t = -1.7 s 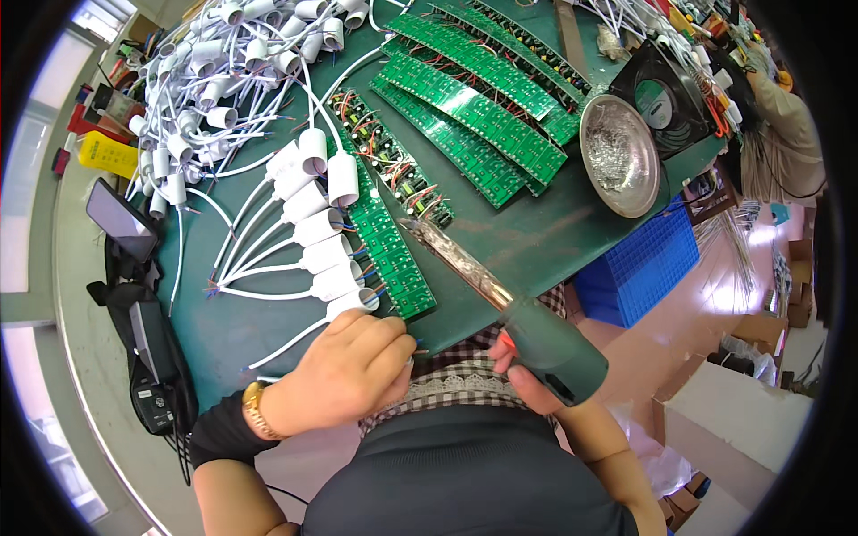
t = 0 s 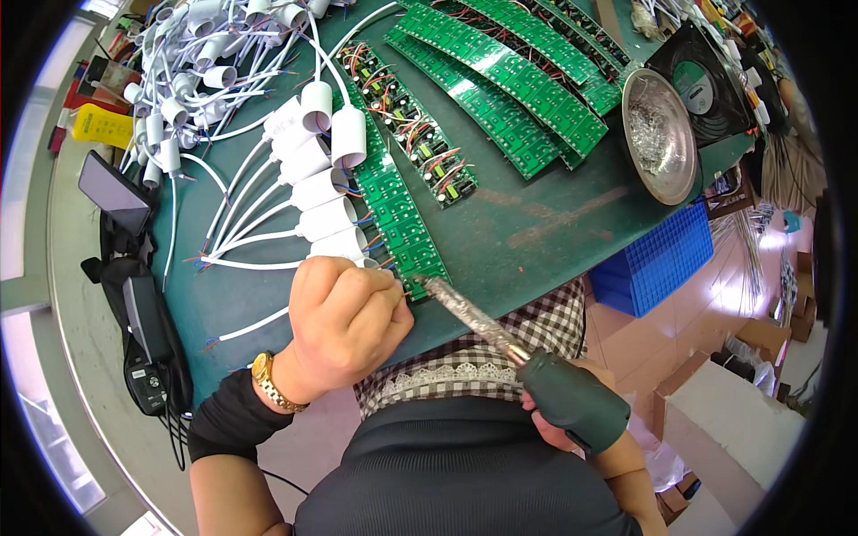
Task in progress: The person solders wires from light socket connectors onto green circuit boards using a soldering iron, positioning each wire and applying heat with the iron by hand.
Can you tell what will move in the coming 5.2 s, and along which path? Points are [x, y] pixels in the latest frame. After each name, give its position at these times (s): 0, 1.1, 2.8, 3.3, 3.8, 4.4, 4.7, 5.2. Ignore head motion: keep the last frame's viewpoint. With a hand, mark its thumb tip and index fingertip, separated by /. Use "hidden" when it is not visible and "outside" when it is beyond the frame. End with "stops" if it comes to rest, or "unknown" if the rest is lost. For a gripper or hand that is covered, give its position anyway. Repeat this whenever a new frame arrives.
green soldering gun: [560, 391] [585, 372] [630, 234] [625, 194] [607, 188] [636, 203] [619, 210] [628, 242]
green circuit board with attached sockets: [398, 221] [398, 221] [398, 221] [398, 221] [398, 221] [384, 220] [344, 230] [242, 258]
white light socket with wire: hidden hidden [384, 311] [385, 316] [383, 319] [370, 319] [334, 336] [347, 346]
left hand: [383, 295]/[392, 292] [387, 299]/[393, 298] [385, 299]/[389, 297] [386, 302]/[390, 298] [390, 306]/[390, 302] [347, 143]/[351, 114] [306, 178]/[322, 125] [153, 227]/[145, 195]
right hand: [527, 409]/[525, 384] [544, 401]/[546, 359] [596, 296]/[571, 236] [605, 252]/[569, 199] [582, 243]/[553, 195] [600, 248]/[585, 200] [580, 254]/[570, 204] [588, 277]/[583, 230]

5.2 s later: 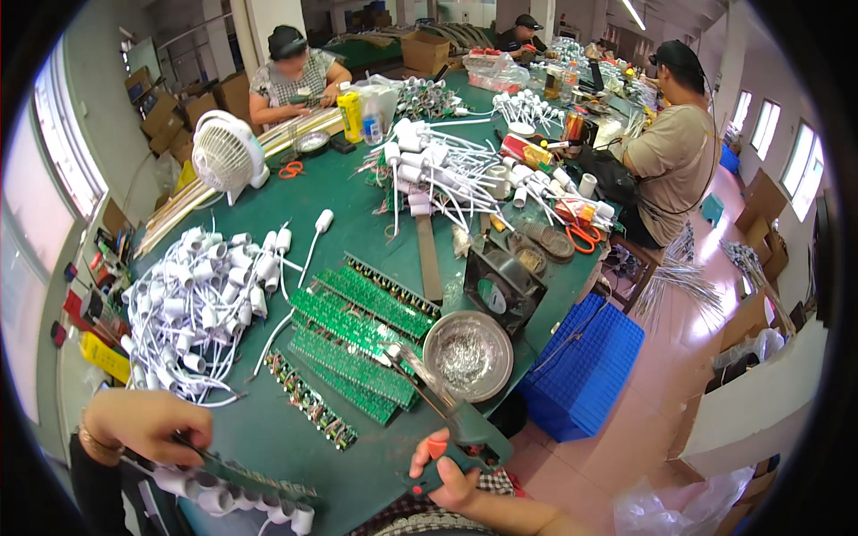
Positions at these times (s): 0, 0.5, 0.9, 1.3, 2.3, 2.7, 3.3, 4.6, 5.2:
green soldering gun: [469, 431] [579, 440] [537, 429] [504, 428] [478, 464] [464, 453] [437, 444] [388, 422] [387, 422]
green circuit board with attached sockets: [241, 478] [377, 53] [416, 152] [416, 152] hidden hidden hidden hidden hidden
green circuit board strip: [308, 401] [308, 401] [308, 401] [308, 401] [325, 413] [336, 435] stops
white light socket with wire: [323, 220] [323, 220] [324, 222] [200, 182] [270, 403] [297, 447] [251, 412] [277, 414] [279, 412]
white light socket with wire: [300, 519] [431, 12] hidden hidden hidden hidden hidden hidden hidden
left hand: [198, 461]/[191, 447] [350, 75]/[353, 70] [336, 225]/[326, 214] [223, 174]/[223, 166] [310, 418]/[298, 410] [318, 458]/[301, 438] [264, 404]/[259, 404] [281, 413]/[275, 410] [282, 410]/[279, 408]
right hand: [441, 464]/[434, 437] [540, 459]/[545, 428] [508, 453]/[500, 427] [483, 457]/[472, 430] [454, 495]/[442, 469] [440, 488]/[435, 462] [418, 485]/[409, 454] [378, 459]/[376, 441] [380, 459]/[372, 436]

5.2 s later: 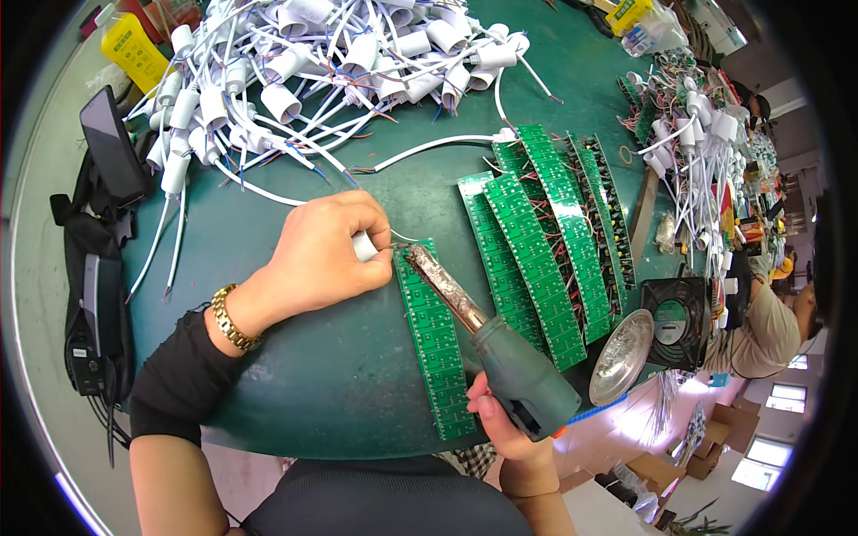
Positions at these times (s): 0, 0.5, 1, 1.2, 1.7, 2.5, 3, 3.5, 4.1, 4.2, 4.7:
green soldering gun: [515, 367] [531, 379] [598, 361] [592, 352] [558, 374] [555, 368] [564, 364] [535, 364] [515, 364] [518, 363] [579, 375]
right hand: [473, 401]/[482, 368] [479, 408]/[486, 387] [572, 411]/[545, 363] [577, 408]/[551, 361] [517, 445]/[509, 373] [509, 422]/[509, 367] [508, 423]/[517, 362] [481, 412]/[491, 381] [463, 415]/[477, 399] [468, 413]/[481, 396] [536, 419]/[535, 373]

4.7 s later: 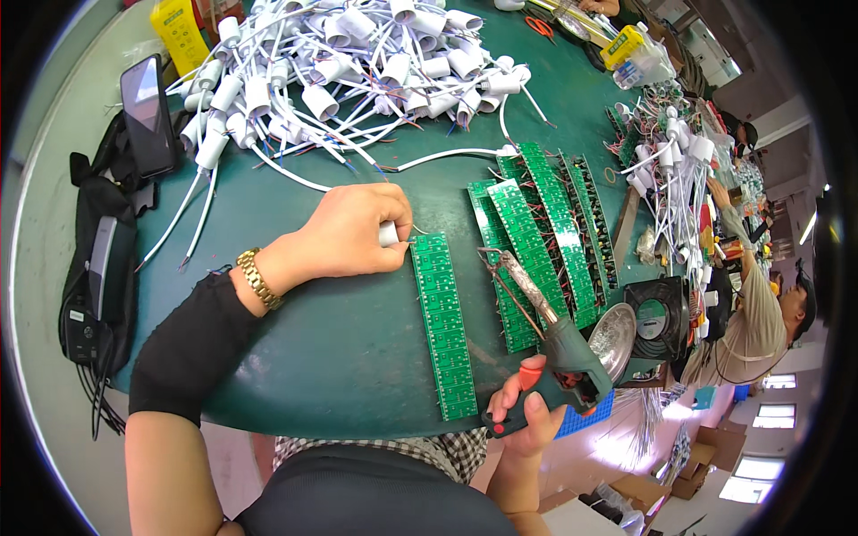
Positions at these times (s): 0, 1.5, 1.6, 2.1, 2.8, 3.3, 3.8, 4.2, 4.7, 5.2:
green soldering gun: [571, 356] [556, 354] [564, 348] [566, 357] [565, 361] [562, 370] [522, 373] [514, 372] [544, 373] [537, 376]
white light socket with wire: hidden [177, 13] [106, 13] [415, 270] [400, 251] [401, 264] stops
left hand: [395, 246]/[391, 238] [167, 6]/outside unknown
right hand: [534, 397]/[530, 358] [517, 390]/[521, 350] [521, 388]/[524, 349] [525, 395]/[525, 354] [525, 400]/[524, 358] [513, 406]/[519, 363] [477, 413]/[485, 379] [475, 407]/[481, 392] [495, 411]/[504, 370] [489, 412]/[502, 374]

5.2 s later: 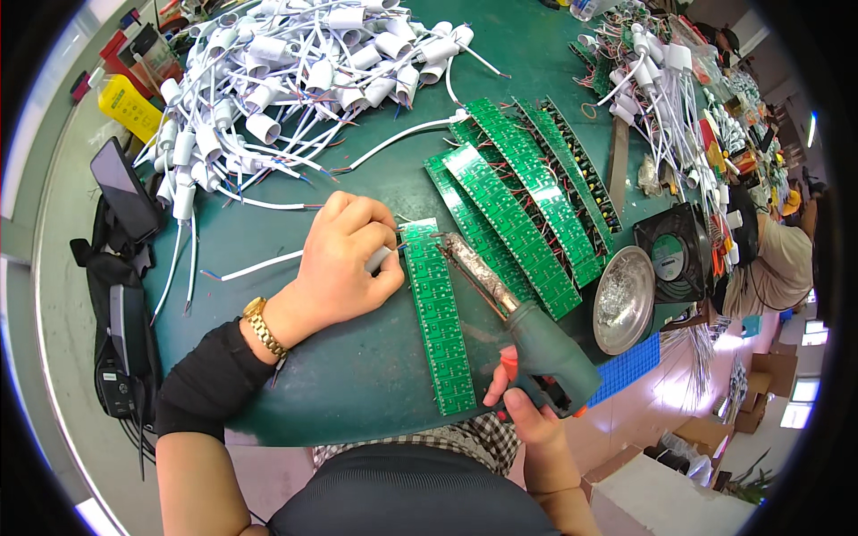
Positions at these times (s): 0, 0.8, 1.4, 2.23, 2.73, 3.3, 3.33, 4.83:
green soldering gun: [544, 348] [547, 344] [528, 343] [573, 340] [575, 327] [578, 321] [577, 321] [578, 337]
left hand: [382, 253]/[386, 245] [387, 255]/[392, 251] [389, 257]/[394, 251] [394, 256]/[395, 251] [393, 250]/[395, 246] [304, 226]/[370, 193] [295, 210]/[357, 177] [351, 155]/[355, 137]
right hand: [497, 396]/[506, 352] [503, 388]/[508, 352] [490, 388]/[495, 371] [542, 387]/[531, 344] [560, 377]/[537, 336] [569, 366]/[541, 330] [567, 364]/[539, 329] [548, 384]/[536, 337]

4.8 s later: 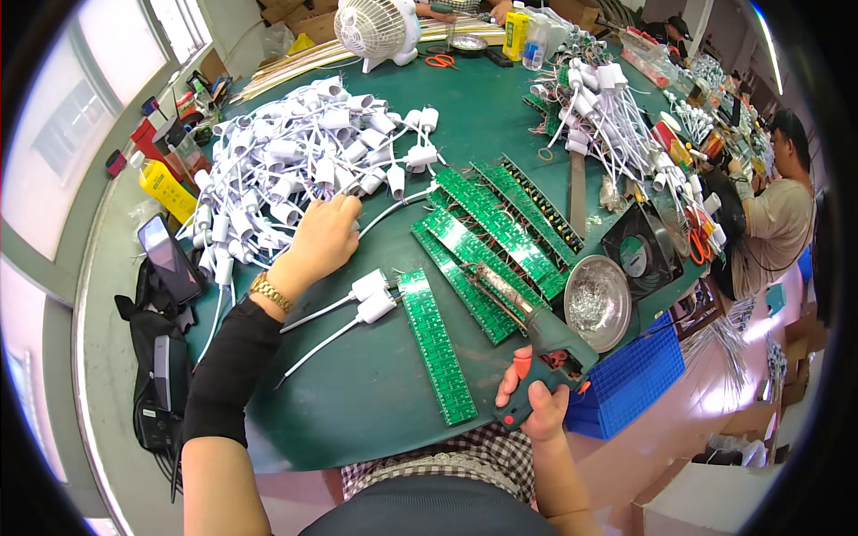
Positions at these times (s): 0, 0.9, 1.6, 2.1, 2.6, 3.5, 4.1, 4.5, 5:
green soldering gun: [556, 340] hidden [538, 371] [510, 380] [505, 381] [528, 377] [510, 387] [497, 394] [489, 397]
white light socket with wire: [346, 208] [378, 317] [383, 313] [390, 316] stops
left hand: [354, 230]/[355, 215] [393, 320]/[403, 311] stops

